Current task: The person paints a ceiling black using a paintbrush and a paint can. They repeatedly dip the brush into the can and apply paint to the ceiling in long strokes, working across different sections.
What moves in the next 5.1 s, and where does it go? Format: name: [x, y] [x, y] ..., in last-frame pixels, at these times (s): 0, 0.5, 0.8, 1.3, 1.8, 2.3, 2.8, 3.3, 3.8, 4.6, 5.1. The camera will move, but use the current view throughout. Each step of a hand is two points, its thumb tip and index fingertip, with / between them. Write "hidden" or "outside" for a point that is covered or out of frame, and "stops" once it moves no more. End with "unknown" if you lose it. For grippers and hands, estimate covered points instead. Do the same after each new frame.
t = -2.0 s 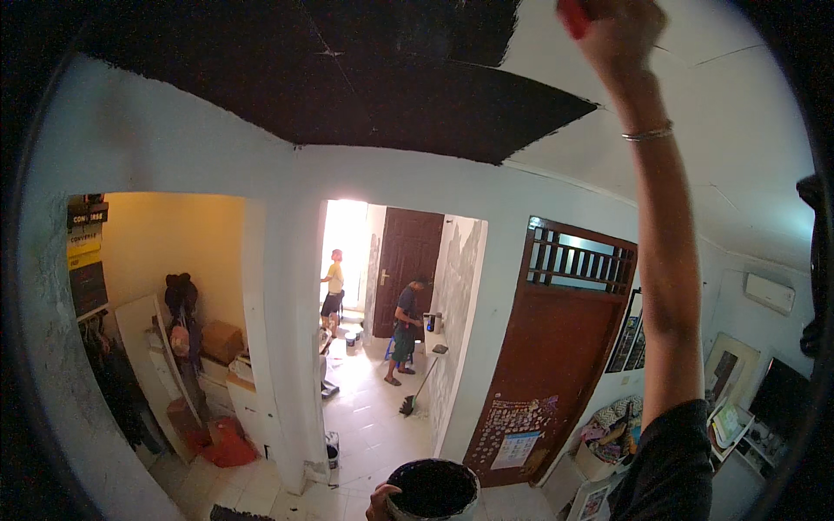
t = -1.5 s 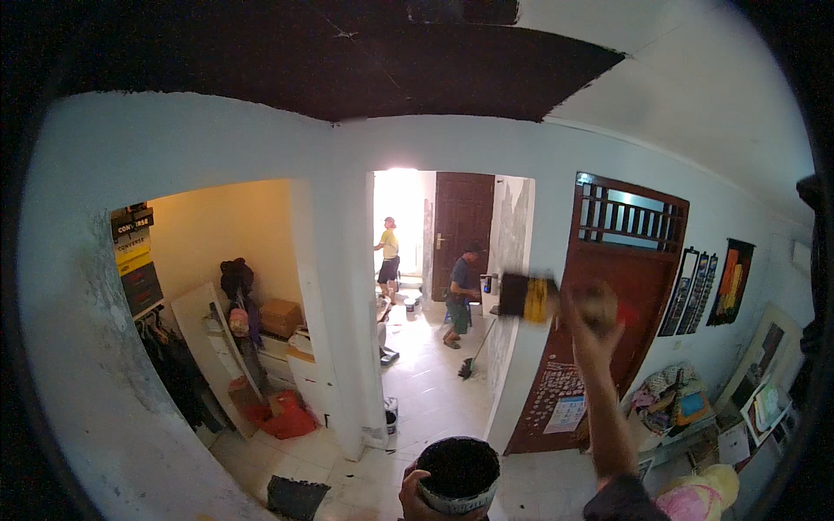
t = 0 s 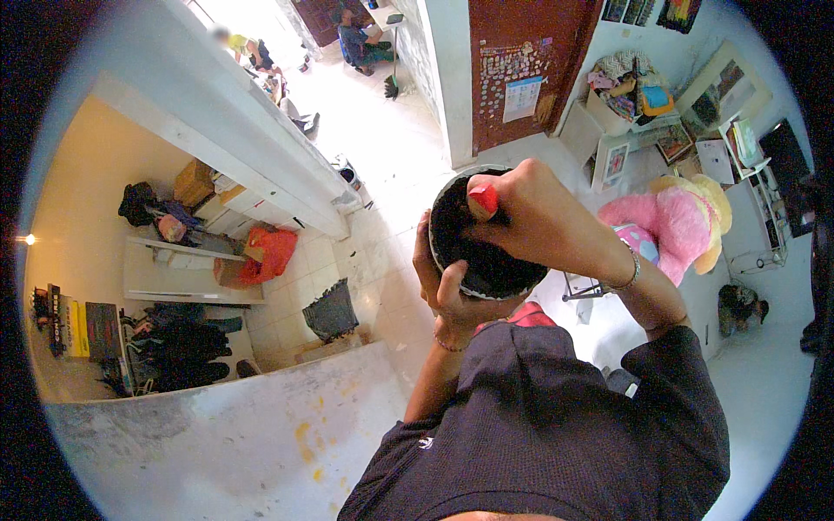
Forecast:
wooden paintbrush with red-tipped handle: [481, 204] [571, 173] [590, 155] [577, 177] [584, 192] [577, 206] [569, 205] [567, 207] [566, 214] [569, 157] [545, 156]
can of black paint: [485, 240] [491, 227] [497, 230] [496, 230] [500, 235] [504, 240] [502, 250] [494, 255] [493, 256] [466, 232] [439, 227]
left hand: [521, 261]/[454, 264] [531, 260]/[460, 245] [538, 264]/[465, 247] [538, 264]/[464, 251] [539, 271]/[467, 253] [540, 278]/[470, 259] [533, 292]/[465, 266] [528, 295]/[459, 269] [527, 295]/[457, 272] [512, 278]/[420, 238] [489, 266]/[369, 210]
right hand: [472, 225]/[486, 208] [551, 179]/[570, 142] [567, 160]/[586, 109] [547, 193]/[561, 168] [556, 198]/[575, 184] [549, 214]/[570, 199] [544, 208]/[565, 208] [538, 217]/[555, 204] [541, 207]/[555, 195] [586, 123]/[595, 114] [547, 165]/[566, 118]

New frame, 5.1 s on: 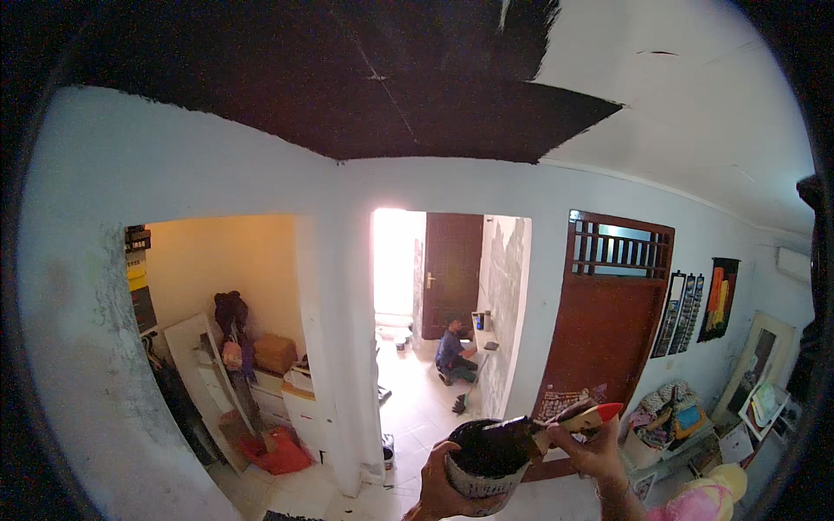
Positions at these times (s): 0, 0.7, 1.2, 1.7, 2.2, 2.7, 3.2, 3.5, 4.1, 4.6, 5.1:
wooden paintbrush with red-tipped handle: [547, 432] [580, 371] [601, 279] outside outside [537, 31] outside [535, 9] [541, 39] [539, 26] [523, 14]
can of black paint: [487, 465] [496, 432] [500, 434] [436, 474] [376, 500] [381, 488] [396, 495] [402, 495] [398, 500] stops
left hand: [504, 496]/[459, 444] [513, 450]/[450, 400] [522, 471]/[445, 402] [461, 498]/[370, 441] outside/[301, 470] [407, 507]/[316, 461] outside/[322, 460] [426, 517]/[335, 466] outside/[323, 464] outside/[338, 478] outside/[332, 479]
right hand: [547, 435]/[560, 418] [579, 383]/[581, 366] [625, 293]/[623, 256] [633, 4]/[628, 17] outside [551, 30]/[546, 41] outside/[545, 1] outside [542, 33]/[542, 42] [539, 21]/[535, 35] outside/[528, 3]

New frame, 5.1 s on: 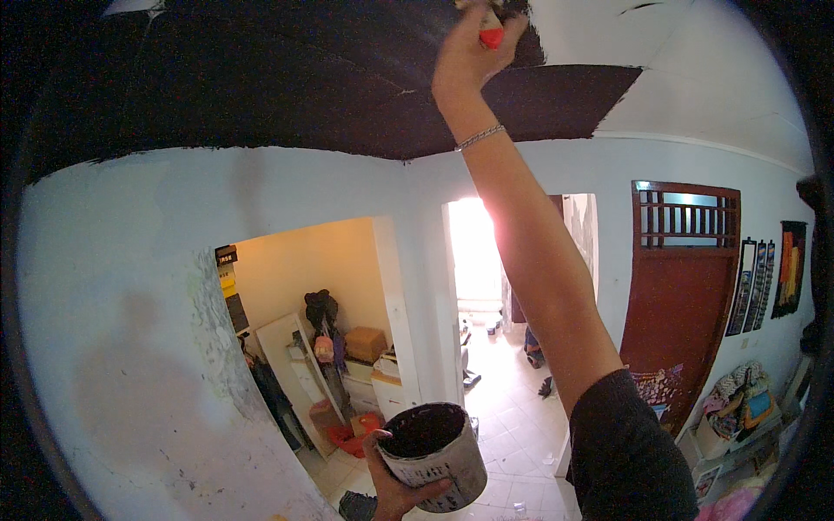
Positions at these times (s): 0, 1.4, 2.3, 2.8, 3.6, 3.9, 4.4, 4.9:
wooden paintbrush with red-tipped handle: [489, 21] [502, 52] [512, 66] [463, 9] [455, 0] [475, 28] [524, 32] [561, 71]
can of black paint: [433, 456] [435, 429] [421, 446] [421, 447] [421, 453] [417, 452] [416, 445] [413, 454]
left hand: [450, 480]/[383, 435] [453, 457]/[375, 408] [438, 473]/[361, 420] [433, 474]/[359, 422] [433, 477]/[365, 423] [433, 472]/[361, 426] [434, 478]/[364, 425] [429, 491]/[360, 429]
right hand: [481, 1]/[490, 8] [502, 45]/[507, 52] [510, 61]/[515, 67] outside outside [465, 21]/[478, 20] [521, 24]/[522, 31] [566, 65]/[567, 70]

